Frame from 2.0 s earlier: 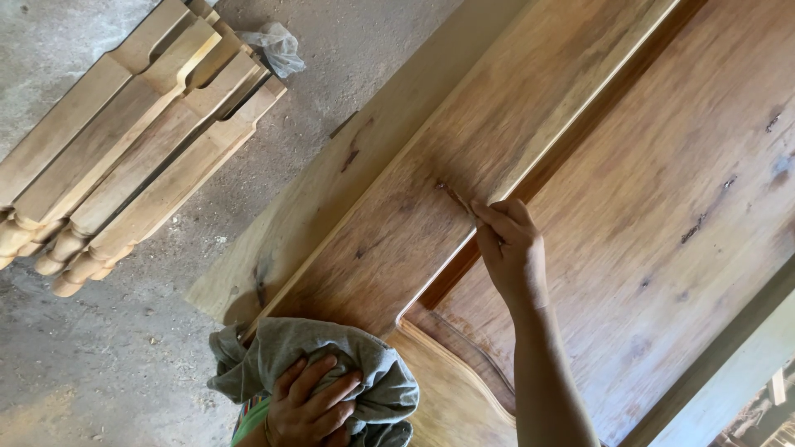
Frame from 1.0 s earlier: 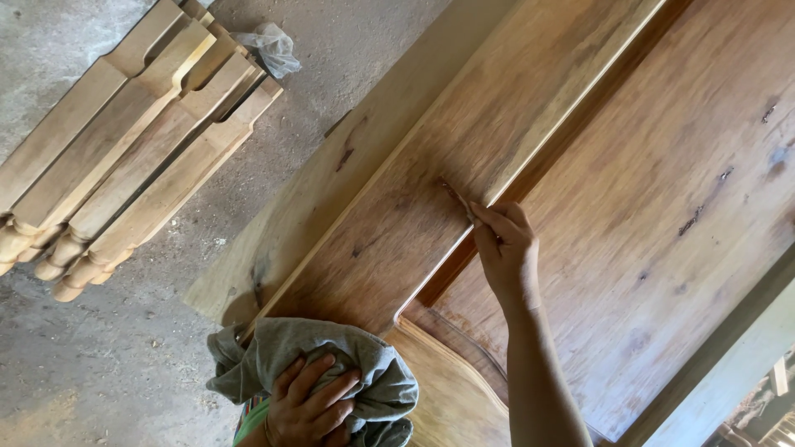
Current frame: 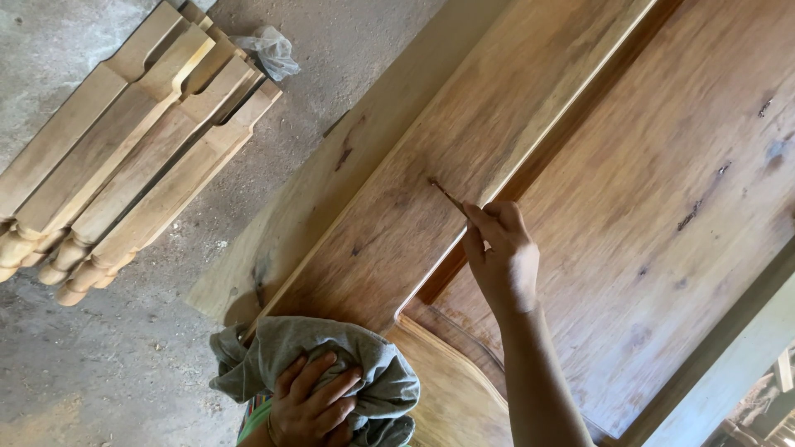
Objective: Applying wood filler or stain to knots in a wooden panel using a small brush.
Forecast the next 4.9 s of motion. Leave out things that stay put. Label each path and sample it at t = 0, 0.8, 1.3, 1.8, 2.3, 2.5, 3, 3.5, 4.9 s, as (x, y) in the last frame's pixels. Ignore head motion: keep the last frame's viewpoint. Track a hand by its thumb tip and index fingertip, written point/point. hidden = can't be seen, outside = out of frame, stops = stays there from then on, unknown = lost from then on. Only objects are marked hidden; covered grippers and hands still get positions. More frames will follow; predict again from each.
grey cloth rag: (320, 370) (321, 369) (325, 367) (382, 346) (445, 335) (451, 326) (547, 291) (543, 270) (446, 220)
small thin brush: (458, 205) (455, 207) (454, 229) (558, 312) (618, 399) (645, 419) (647, 435) (651, 431) (608, 384)
left hand: (357, 419)/(352, 397) (358, 417)/(353, 395) (363, 413)/(355, 394) (419, 417)/(433, 357) (462, 369)/(474, 329) (442, 373)/(478, 321) (570, 295)/(588, 254) (529, 274)/(561, 247) (451, 264)/(477, 217)
right hand: (473, 222)/(470, 206) (470, 219)/(465, 202) (465, 245)/(459, 229) (563, 330)/(561, 314) (626, 408)/(623, 388) (650, 426)/(650, 406) (653, 444)/(649, 423) (656, 435)/(657, 418) (617, 393)/(614, 377)

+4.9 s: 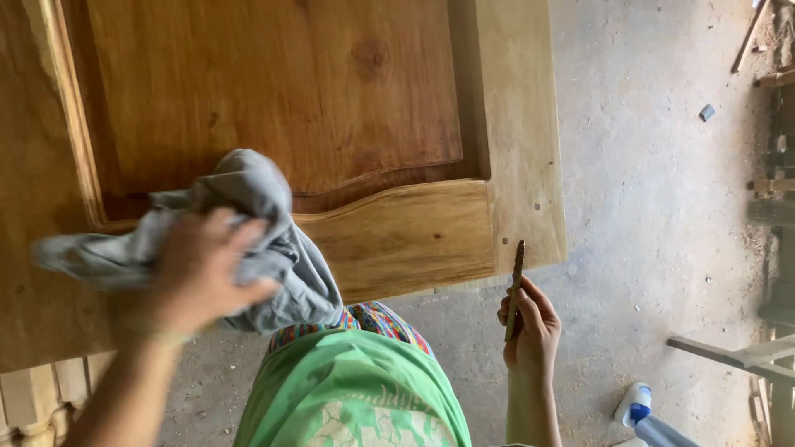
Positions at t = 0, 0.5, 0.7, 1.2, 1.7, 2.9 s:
grey cloth rag: (217, 248) (399, 231) (320, 225) (226, 201) (215, 201) (211, 200)
small thin brush: (514, 291) (519, 290) (517, 286) (452, 243) (435, 234) (417, 234)
left hand: (263, 282)/(254, 222) (442, 254)/(442, 249) (353, 249)/(357, 240) (272, 215)/(273, 208) (261, 213)/(264, 205) (259, 212)/(262, 204)
right hand: (524, 296)/(520, 279) (524, 296)/(523, 279) (521, 291)/(520, 275) (454, 257)/(455, 239) (440, 247)/(439, 229) (417, 253)/(417, 233)

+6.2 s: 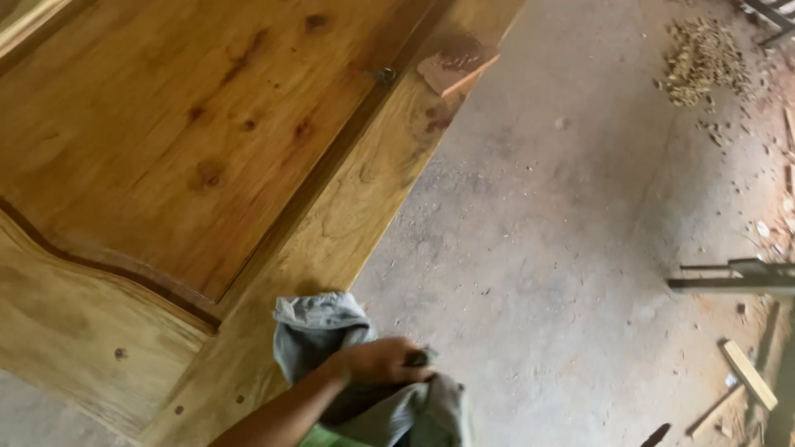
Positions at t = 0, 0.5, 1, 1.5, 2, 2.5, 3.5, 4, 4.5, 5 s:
grey cloth rag: (366, 372) (227, 314) (294, 232) (277, 289) (257, 296) (223, 254) (244, 256) (234, 290) stops
small thin brush: hidden (592, 278) (552, 219) (524, 145) (451, 118) (443, 115) (413, 113) (343, 140) (329, 141) (339, 145)
left hand: (427, 378)/(406, 379) (274, 316)/(224, 276) (322, 242)/(303, 206) (273, 306)/(263, 269) (327, 303)/(295, 266) (149, 215)/(180, 217) (317, 180)/(313, 177) (312, 249)/(302, 237) stops

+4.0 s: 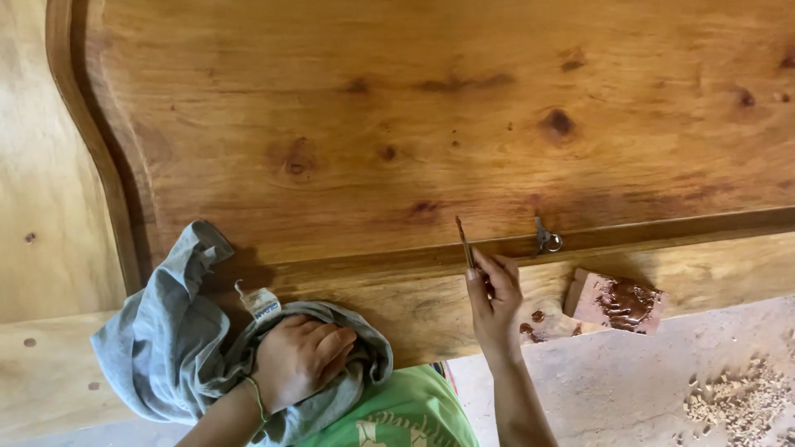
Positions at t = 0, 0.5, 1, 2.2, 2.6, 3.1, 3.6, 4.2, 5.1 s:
grey cloth rag: (236, 348) (235, 350) (236, 351) (237, 357) (237, 357) (237, 355) (233, 354) (251, 303) (251, 303)
small thin brush: (470, 257) (456, 244) (457, 246) (465, 250) (463, 250) (462, 250) (484, 261) (552, 380) outside
small metal key on a ring: (547, 238) (547, 238) (547, 238) (547, 238) (547, 238) (547, 238) (547, 238) (547, 238) (517, 251)
left hand: (348, 349)/(350, 329) (349, 348)/(350, 331) (350, 349)/(352, 332) (353, 356)/(355, 339) (353, 357)/(354, 339) (352, 355)/(353, 336) (347, 342)/(348, 330) (349, 282)/(359, 264) (485, 224)/(489, 216)
right hand: (468, 272)/(472, 250) (457, 257)/(459, 238) (463, 260)/(460, 245) (472, 265)/(471, 246) (467, 262)/(468, 244) (466, 262)/(466, 243) (487, 282)/(490, 259) (549, 402)/(556, 384) outside

